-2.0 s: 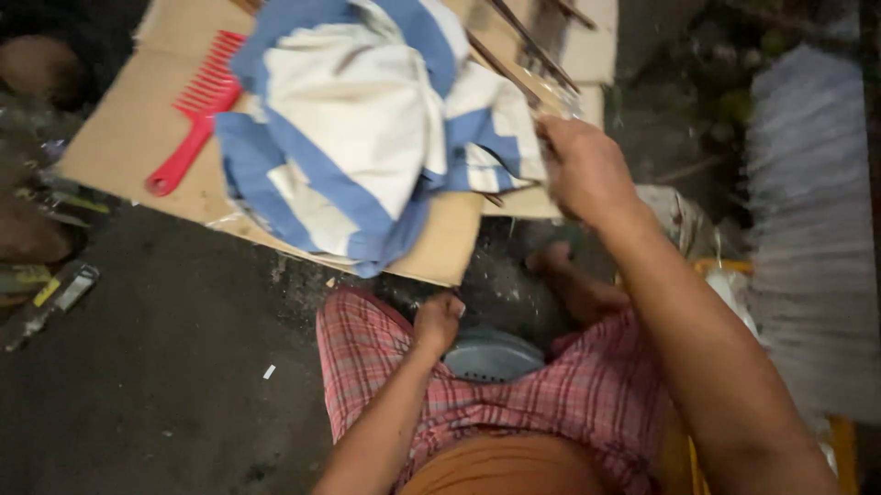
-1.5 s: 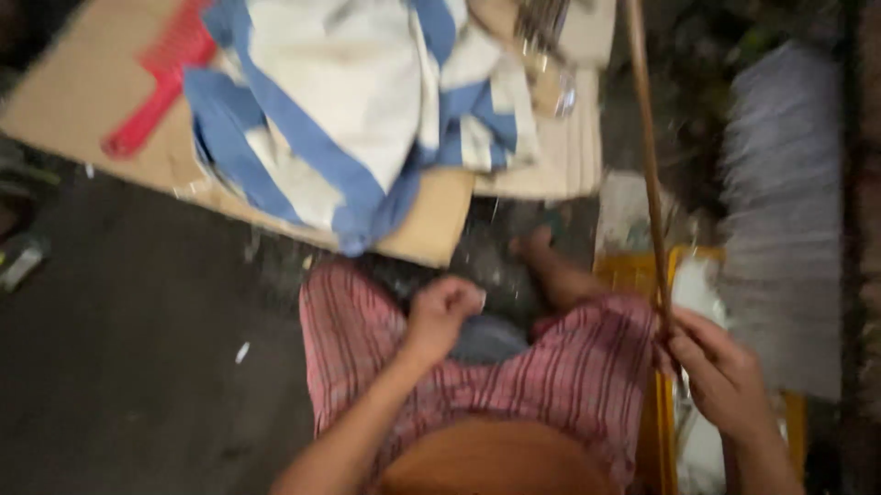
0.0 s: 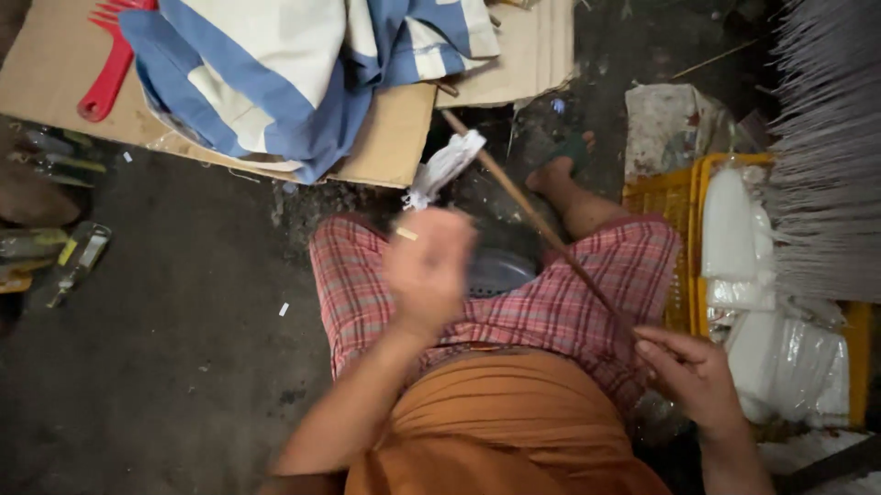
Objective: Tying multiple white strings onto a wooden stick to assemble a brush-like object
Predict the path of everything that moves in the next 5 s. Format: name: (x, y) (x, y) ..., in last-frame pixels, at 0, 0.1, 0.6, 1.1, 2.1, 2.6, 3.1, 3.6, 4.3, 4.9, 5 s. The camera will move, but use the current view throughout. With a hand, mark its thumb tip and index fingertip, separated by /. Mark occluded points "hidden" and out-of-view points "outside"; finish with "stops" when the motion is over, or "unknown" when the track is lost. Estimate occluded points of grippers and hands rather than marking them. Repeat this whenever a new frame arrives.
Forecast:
long wooden stick: (551, 237) (564, 241) (546, 231) (635, 184) (572, 208) (560, 195) (560, 202) (549, 202) (536, 207) stops
bundle of white strings: (445, 168) (456, 157) (564, 254) (601, 270) (582, 227) (543, 199) (549, 217) (545, 224) (537, 223) (527, 229) (523, 227)
left hand: (465, 229)/(469, 229) (411, 186)/(424, 190) (561, 249)/(557, 249) (554, 287)/(565, 283) (545, 228)/(549, 221) (539, 212)/(503, 216) (553, 219)/(488, 232) (537, 212)/(482, 234) (537, 217)/(480, 236) (522, 215)/(476, 239) (519, 216)/(475, 240)
right hand: (643, 349)/(635, 332) (653, 348)/(646, 333) (626, 336)/(617, 327) (657, 309)/(657, 292) (615, 237)/(608, 239) (645, 175)/(633, 170) (564, 210)/(557, 204) (556, 208)/(552, 210) (559, 206)/(550, 210) (547, 207)/(547, 219) (535, 213)/(537, 205)

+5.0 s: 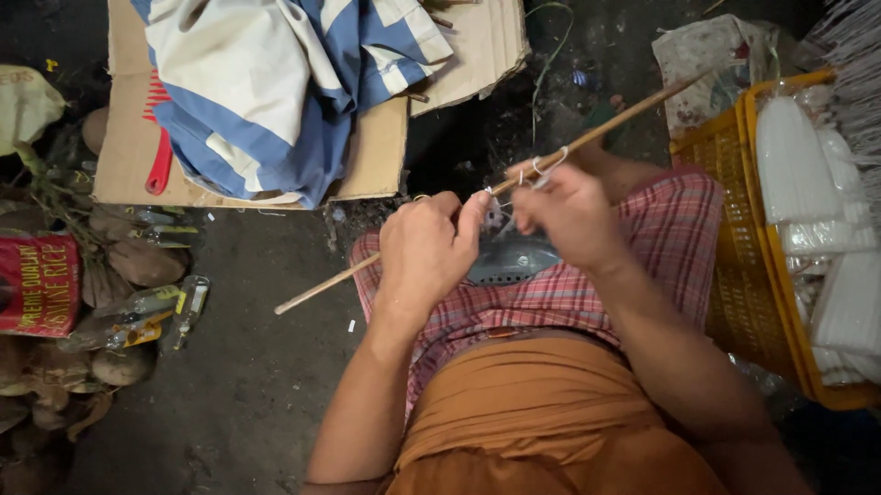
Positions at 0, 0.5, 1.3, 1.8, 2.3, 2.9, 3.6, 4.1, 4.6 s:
long wooden stick: (498, 190) (499, 190) (497, 193) (496, 193) (474, 201) (467, 201) (478, 203) stops
bundle of white strings: (501, 209) (496, 206) (496, 208) (499, 207) (500, 208) (494, 208) (505, 209) (510, 215) (512, 228)
left hand: (483, 199)/(455, 229) (478, 199)/(457, 230) (484, 204)/(455, 232) (481, 205)/(457, 231) (474, 206)/(446, 228) (459, 209)/(445, 213) (473, 209)/(453, 211) (477, 209)/(459, 228) (475, 212)/(458, 229)
right hand: (515, 193)/(517, 185) (494, 209)/(495, 202) (515, 194)/(506, 182) (514, 197)/(508, 184) (548, 168)/(541, 175) (548, 166)/(545, 170) (567, 185)/(555, 185) (579, 189)/(563, 193) (614, 170)/(606, 180)

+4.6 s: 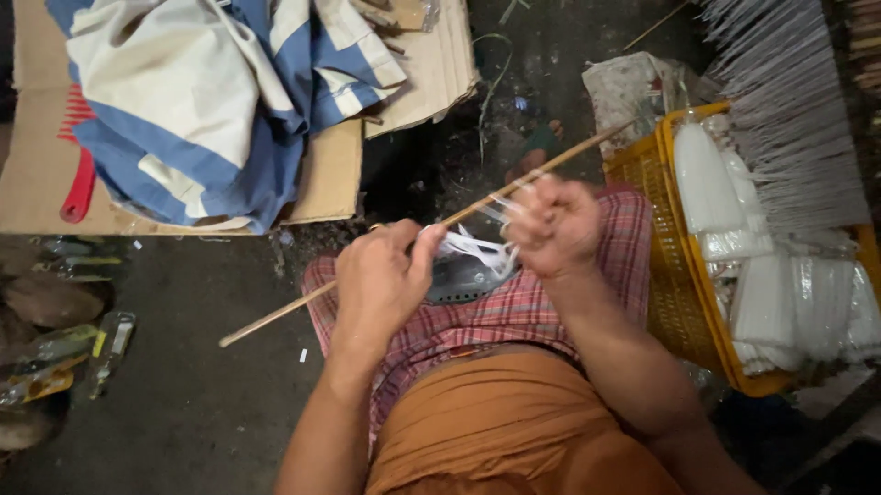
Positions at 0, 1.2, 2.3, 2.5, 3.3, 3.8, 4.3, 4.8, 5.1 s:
long wooden stick: (438, 228) (381, 191) (403, 228) (419, 228) (437, 211) stops
bundle of white strings: (472, 246) (445, 225) (412, 239) (426, 235) (433, 235) (435, 230) (434, 233) (439, 229) (446, 227)
left hand: (437, 232)/(420, 248) (373, 200)/(363, 215) (408, 230)/(396, 240) (422, 232)/(406, 247) (414, 227)/(398, 253) (418, 228)/(401, 252) (421, 230)/(398, 255) stops
right hand: (563, 190)/(556, 198) (535, 197)/(534, 211) (499, 185)/(494, 179) (482, 180)/(474, 194) (458, 208)/(452, 199) (454, 215)/(452, 215) (449, 220)/(448, 219) (454, 216)/(453, 211) (471, 200)/(469, 190)

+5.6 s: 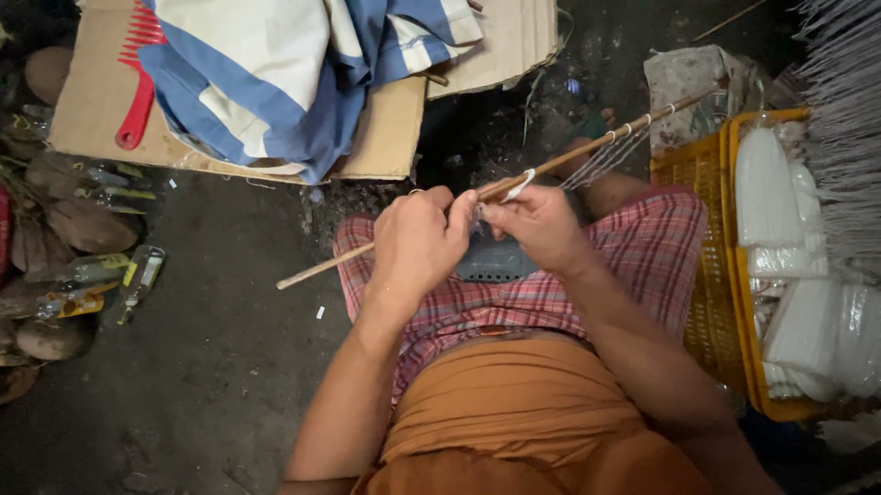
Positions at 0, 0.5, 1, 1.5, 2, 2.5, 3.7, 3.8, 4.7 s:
long wooden stick: (504, 187) (498, 184) (484, 184) (484, 186) (499, 187) (479, 175) (503, 169) (551, 150) (564, 146)
bundle of white strings: (482, 214) (494, 205) (496, 196) (511, 194) (511, 226) (508, 214) (497, 203) (498, 206) (495, 195)
left hand: (470, 196)/(449, 223) (477, 196)/(444, 222) (473, 196)/(437, 218) (484, 192)/(437, 217) (498, 194)/(448, 218) (476, 182)/(428, 205) (491, 179)/(459, 202) (481, 182)/(445, 207) (482, 186)/(439, 216)
right hand: (480, 208)/(482, 199) (508, 193)/(504, 189) (543, 168)/(535, 168) (553, 175)/(545, 175) (590, 180)/(585, 190) (583, 181)/(573, 194) (524, 145)/(523, 166) (549, 137)/(547, 153) (514, 176)/(511, 173)

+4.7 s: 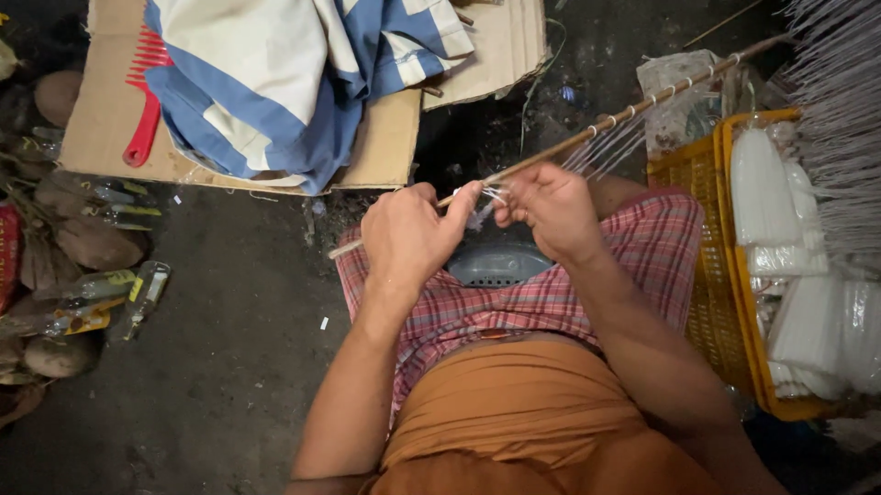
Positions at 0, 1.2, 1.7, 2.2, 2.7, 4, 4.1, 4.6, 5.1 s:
long wooden stick: (553, 151) (564, 152) (556, 151) (554, 148) (576, 159) (544, 107) (546, 108) (557, 131) (610, 117)
bundle of white strings: (490, 201) (481, 208) (488, 207) (498, 198) (504, 205) (489, 210) (475, 205) (471, 214) (468, 211)
left hand: (476, 191)/(436, 222) (467, 197)/(442, 225) (467, 199)/(440, 222) (462, 199)/(436, 222) (477, 202)/(448, 224) (451, 156)/(423, 184) (453, 155)/(426, 184) (465, 180)/(450, 175) (455, 191)/(437, 214)
right hand: (508, 182)/(505, 179) (478, 209)/(477, 191) (500, 196)/(495, 192) (529, 174)/(523, 170) (562, 193)/(546, 201) (555, 192)/(550, 201) (547, 190)/(544, 199) (486, 209)/(483, 209) (509, 165)/(508, 150)

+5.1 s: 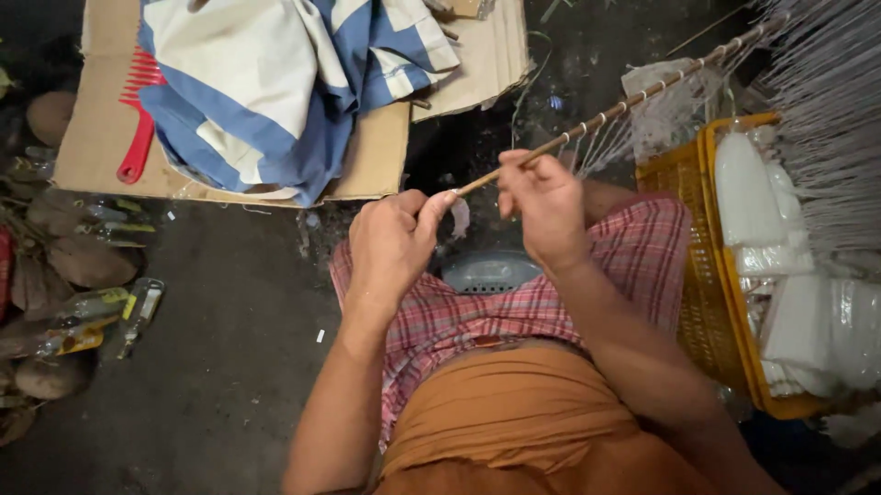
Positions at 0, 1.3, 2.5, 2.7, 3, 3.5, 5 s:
long wooden stick: (595, 122) (596, 130) (592, 120) (591, 122) (588, 123) (587, 121) (608, 145)
bundle of white strings: (460, 216) (465, 219) (462, 213) (461, 211) (471, 216) (476, 223) (493, 210)
left hand: (447, 197)/(430, 220) (450, 203)/(431, 230) (448, 199)/(436, 225) (447, 199)/(436, 225) (458, 205)/(437, 224) (461, 208)/(433, 223) (474, 209)/(430, 230)
right hand: (499, 171)/(498, 156) (481, 198)/(476, 195) (467, 210)/(469, 201) (466, 209)/(467, 204) (485, 192)/(481, 199) (486, 196)/(482, 201) (543, 203)/(530, 207)

